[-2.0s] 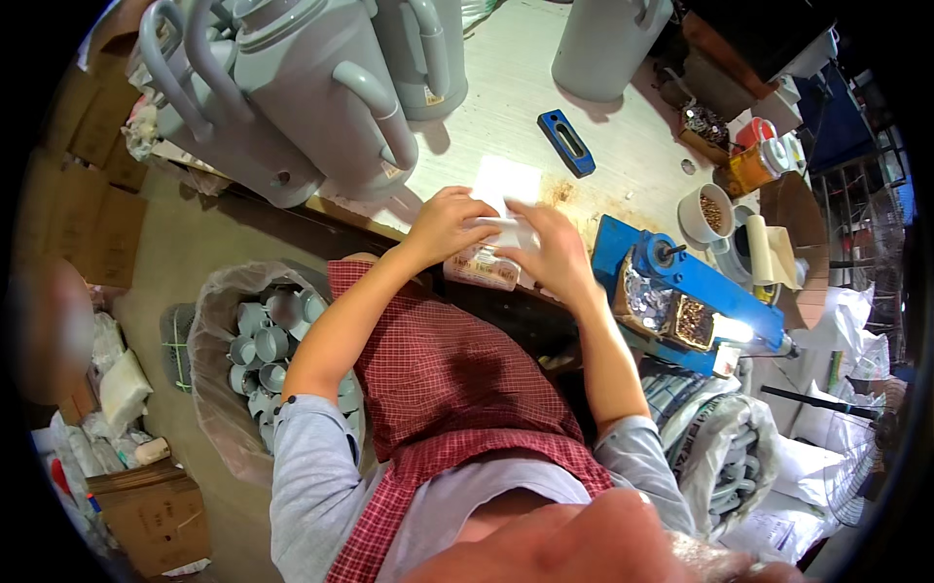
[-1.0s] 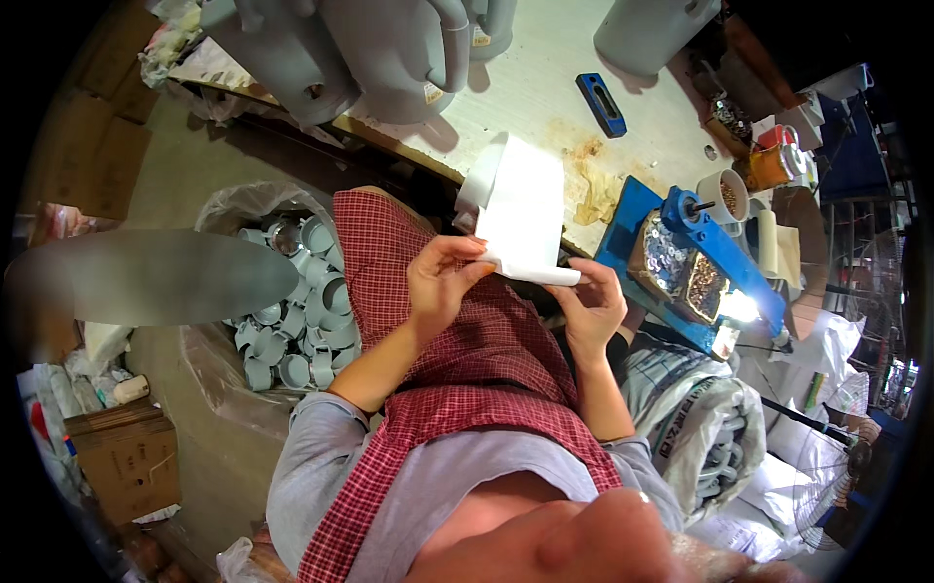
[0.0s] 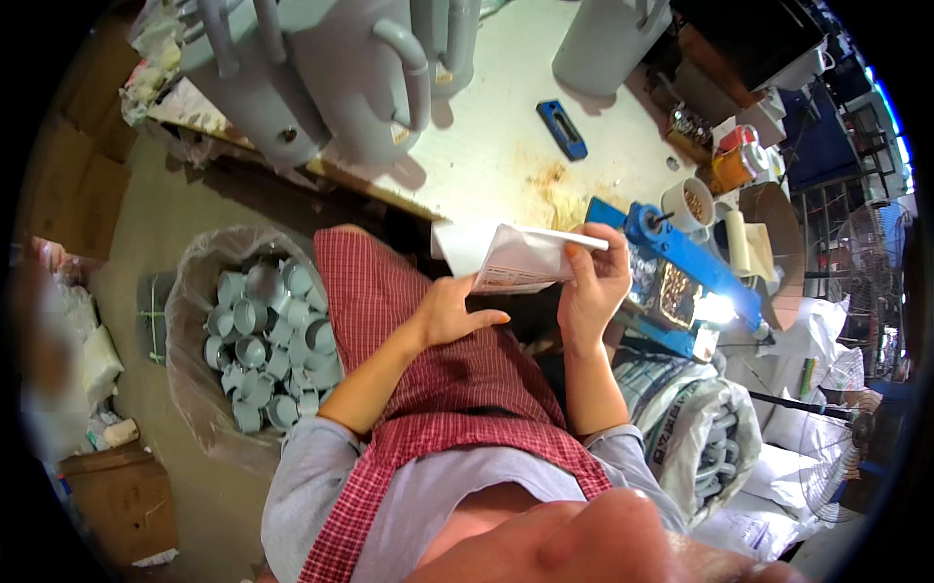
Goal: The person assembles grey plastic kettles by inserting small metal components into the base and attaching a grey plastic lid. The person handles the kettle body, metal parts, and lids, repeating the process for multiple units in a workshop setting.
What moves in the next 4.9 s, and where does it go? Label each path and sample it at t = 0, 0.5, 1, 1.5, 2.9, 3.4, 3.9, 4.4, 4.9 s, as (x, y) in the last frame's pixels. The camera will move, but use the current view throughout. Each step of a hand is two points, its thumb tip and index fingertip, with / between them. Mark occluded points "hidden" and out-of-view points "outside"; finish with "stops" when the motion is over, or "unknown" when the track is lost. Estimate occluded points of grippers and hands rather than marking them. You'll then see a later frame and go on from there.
strip of barcode labels: (511, 255) (497, 199) (492, 203) (506, 214) stops
blue slotted metal block: (562, 130) (559, 119) (514, 132) (531, 139) stops
grey plastic kettle body: (606, 38) (606, 38) (606, 38) (614, 39) (355, 191) (392, 173) (411, 229) (431, 247) (450, 237)
small brass screw: hidden hidden hidden hidden hidden (684, 293) (637, 206) (646, 217) (646, 217)
left hand: (504, 317)/(499, 275) (476, 219)/(477, 220) (472, 233)/(466, 223) (362, 226)/(352, 220) (203, 226)/(205, 195) (226, 192)/(237, 164) (224, 246)/(242, 206) (249, 240)/(270, 205) (270, 229)/(288, 197)
right hand: (568, 243)/(585, 230) (552, 133)/(576, 116) (518, 143)/(525, 109) outside (665, 277)/(668, 266) (690, 285)/(691, 288) (655, 204)/(663, 213) (646, 290)/(649, 277) (638, 276)/(642, 271)

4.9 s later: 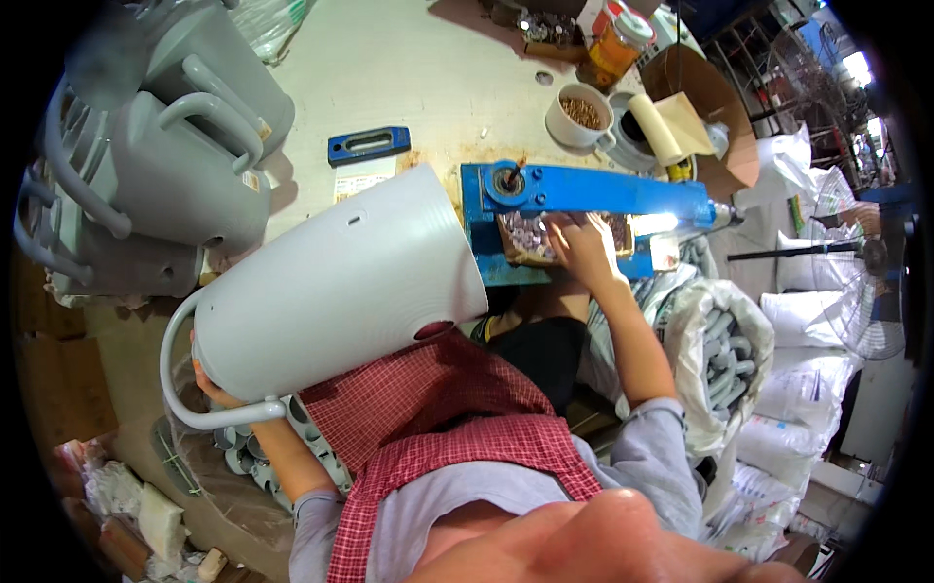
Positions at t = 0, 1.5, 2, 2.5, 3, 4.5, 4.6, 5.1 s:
grey plastic kettle body: (343, 284) (562, 201) (529, 192) (495, 171) (500, 174) (549, 191) (550, 191) (538, 182)
grey curved plastic handle: hidden hidden hidden (715, 352) (752, 347) (569, 155) (570, 154) (553, 152)
left hand: (194, 368)/(195, 330) (420, 209)/(407, 154) (363, 197)/(372, 169) (348, 192)/(351, 177) (353, 190)/(366, 170) (485, 238)/(448, 199) (485, 238)/(448, 200) (470, 212)/(457, 201)
right hand: (549, 227)/(551, 220) (692, 249)/(685, 238) (661, 254)/(691, 233) (709, 358)/(716, 342) (745, 347)/(757, 334) (565, 184)/(552, 144) (565, 184)/(552, 144) (542, 181)/(561, 143)

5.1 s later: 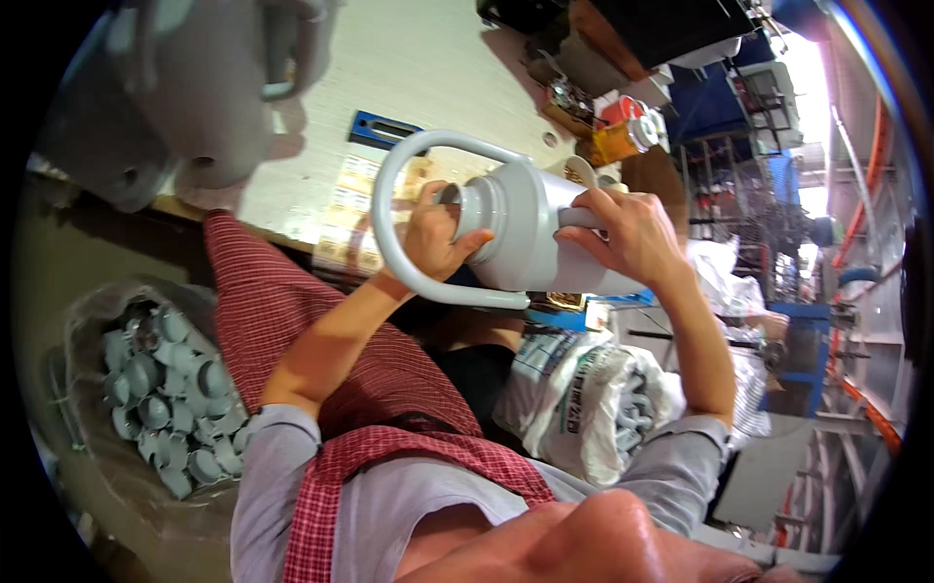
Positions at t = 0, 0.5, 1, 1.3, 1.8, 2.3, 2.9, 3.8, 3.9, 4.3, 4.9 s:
grey plastic kettle body: (537, 230) (442, 225) (307, 247) (293, 225) (309, 238) (326, 238) (322, 264) (369, 255) (376, 252) (457, 237) (422, 236)
grey curved plastic handle: (587, 219) (445, 109) (201, 116) (169, 109) (190, 113) (224, 104) (235, 139) (331, 141) (338, 137) (426, 145) (423, 147)
small brass screw: hidden hidden hidden (567, 290) (528, 222) (522, 209) (515, 199) hidden hidden hidden hidden
left hand: (499, 239)/(477, 223) (232, 222)/(263, 210) (138, 309)/(153, 271) (129, 321)/(146, 273) (135, 311)/(152, 272) (145, 303)/(165, 263) (148, 306)/(173, 275) (179, 270)/(214, 253) (180, 263)/(217, 245) (228, 215)/(265, 211) (237, 210)/(267, 228)
right hand: (570, 237)/(594, 214) (598, 303)/(607, 295) (543, 280)/(542, 273) (570, 293)/(574, 286) (546, 220)/(560, 217) (542, 217)/(547, 209) (518, 278)/(513, 269) (571, 232)/(571, 226) (569, 236)/(570, 227) (572, 273)/(601, 247) (598, 234)/(623, 198)

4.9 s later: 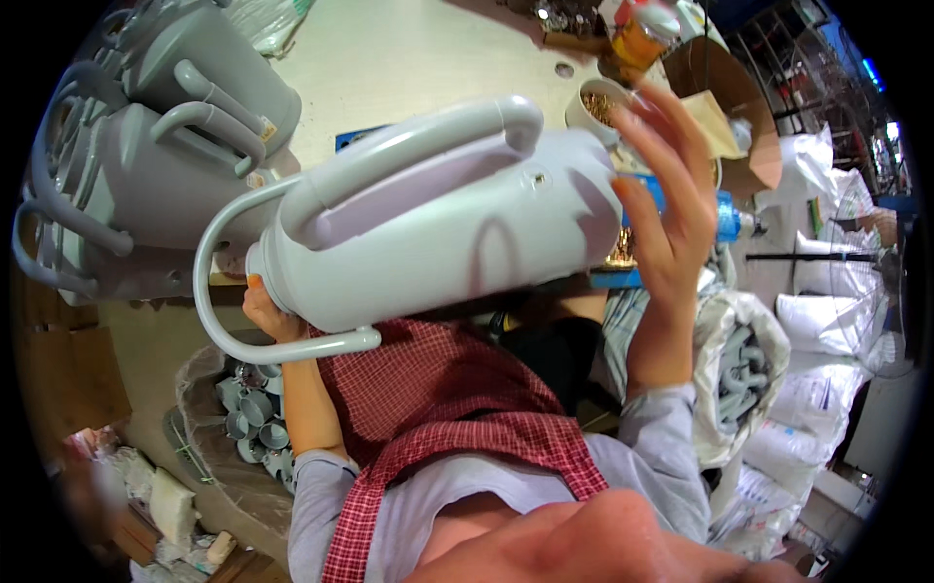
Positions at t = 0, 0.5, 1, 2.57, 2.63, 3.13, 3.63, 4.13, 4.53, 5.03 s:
grey plastic kettle body: (438, 233) (428, 242) (426, 243) (431, 309) (429, 310) (428, 352) (333, 380) (271, 420) (339, 374) (361, 359)
grey curved plastic handle: (401, 146) (420, 145) (416, 148) (361, 241) (354, 237) (327, 248) (306, 395) (309, 513) (356, 433) (347, 351)
grey round plastic base lid: hidden hidden hidden (728, 414) (671, 377) (607, 350) (461, 325) (384, 388) (453, 419) (472, 433)
small barcode sticker: hidden hidden hidden hidden hidden hidden hidden (414, 170) (392, 206) (442, 444)
left hand: (249, 281)/(287, 281) (231, 268)/(267, 249) (248, 269)/(268, 268) (261, 326)/(289, 295) (260, 336)/(290, 304) (242, 381)/(273, 362) (206, 468)/(230, 451) (154, 513)/(139, 451) (177, 360)/(186, 341) (212, 320)/(234, 334)
right hand: (596, 179)/(604, 119) (548, 165)/(542, 118) (545, 183)/(546, 135) (696, 464)/(727, 435) (630, 431)/(701, 384) (571, 440)/(620, 367) (469, 360)/(461, 313) (408, 172)/(419, 145) (389, 203)/(389, 193) (440, 437)/(411, 408)

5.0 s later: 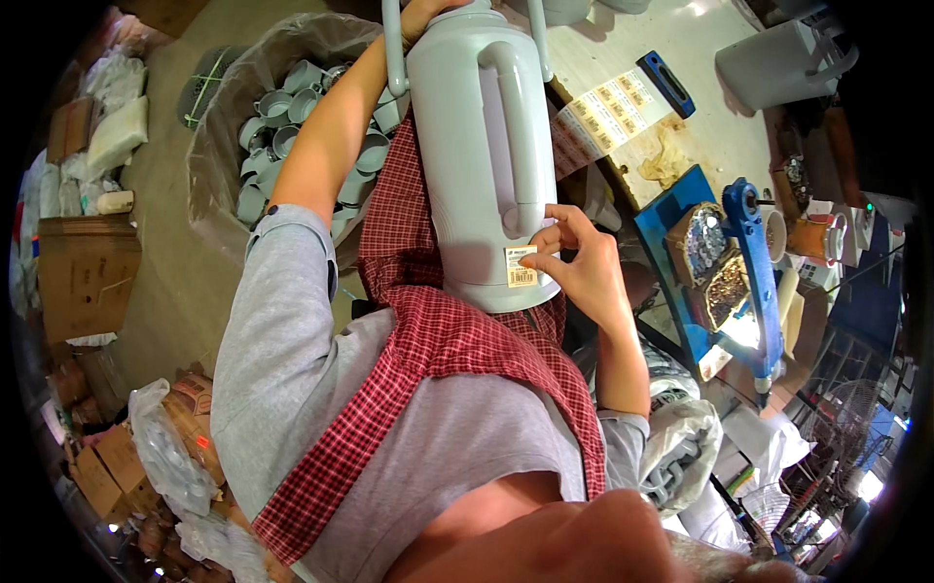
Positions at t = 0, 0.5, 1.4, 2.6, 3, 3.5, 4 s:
grey plastic kettle body: (482, 157) (488, 156) (673, 0) outside stops
grey plastic kettle body: (773, 66) (773, 66) (773, 66) (781, 45) (819, 65) (561, 188) (573, 190)
grey curved plastic handle: (518, 134) (533, 137) (782, 124) outside stops
grey round plastic base lid: (505, 296) (505, 296) (589, 145) hidden hidden hidden hidden
left hand: outside/(462, 22) outside/(480, 9) unknown
right hand: (530, 260)/(540, 215) (530, 251)/(543, 211) (740, 90)/(743, 92) unknown

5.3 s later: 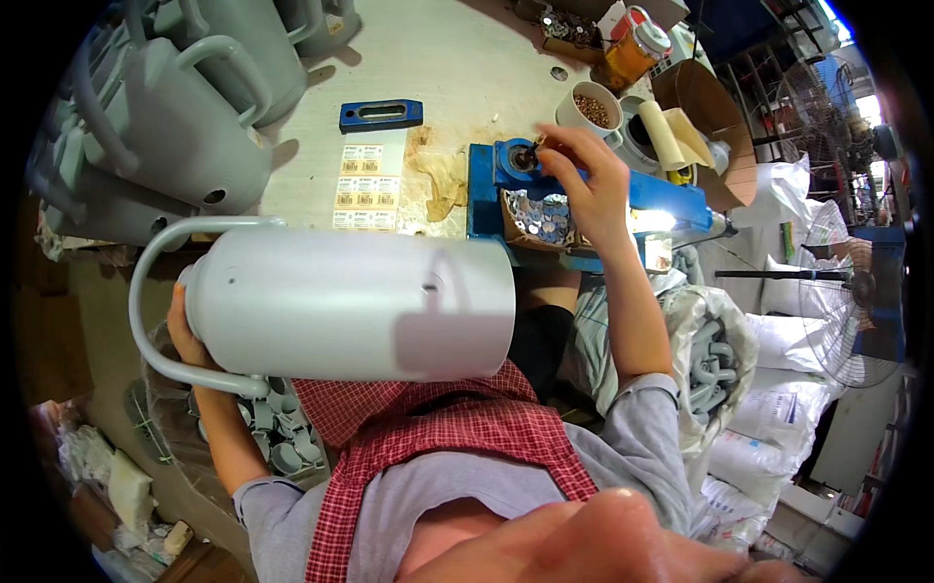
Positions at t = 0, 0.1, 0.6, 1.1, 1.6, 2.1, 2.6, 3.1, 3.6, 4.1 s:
grey plastic kettle body: (353, 305) (340, 299) (344, 268) (358, 237) (364, 238) (468, 172) (578, 172) (573, 185) (526, 171) (521, 172)
left hand: (178, 287)/(205, 274) (172, 314)/(194, 290) (183, 306)/(203, 288) (193, 292)/(215, 270) (198, 288)/(221, 269) (254, 196)/(285, 191) (437, 180)/(438, 200) (368, 173)/(379, 172) (356, 144)/(379, 140) (351, 144)/(370, 136)
right hand: (548, 154)/(550, 136) (558, 198)/(561, 176) (531, 213)/(539, 208) (575, 154)/(576, 144) (563, 153)/(554, 144) (605, 227)/(628, 190) (686, 241)/(700, 224) (658, 243)/(679, 225) (713, 359)/(723, 346) (698, 394)/(701, 381)

